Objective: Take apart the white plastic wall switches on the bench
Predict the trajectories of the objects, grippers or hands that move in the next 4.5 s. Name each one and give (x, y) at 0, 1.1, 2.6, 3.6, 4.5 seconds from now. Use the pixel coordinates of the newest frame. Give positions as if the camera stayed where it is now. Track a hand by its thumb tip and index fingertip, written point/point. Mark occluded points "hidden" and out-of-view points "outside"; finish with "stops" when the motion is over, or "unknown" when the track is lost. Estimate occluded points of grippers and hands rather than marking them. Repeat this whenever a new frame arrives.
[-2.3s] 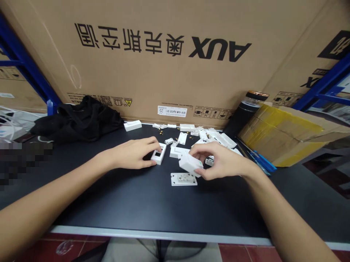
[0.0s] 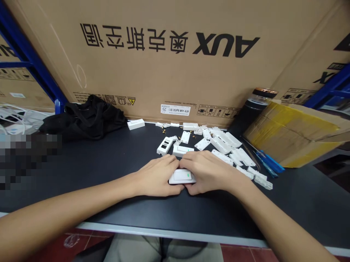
white switch cover with green mark: (182, 176) (156, 131) (141, 124) stops
white switch housing with dark openings: (165, 146) (165, 146) (167, 149) (158, 139) (169, 141)
white rectangular wall switch: (183, 151) (181, 152) (189, 164) (170, 171) (168, 153)
left hand: (182, 186)/(180, 172) (162, 139)/(154, 136) (160, 155)/(162, 151) (159, 144)/(158, 140) (166, 158)/(165, 150)
right hand: (189, 185)/(184, 174) (184, 149)/(199, 158) (194, 161)/(190, 158) (216, 146)/(215, 146) (202, 147)/(198, 141)

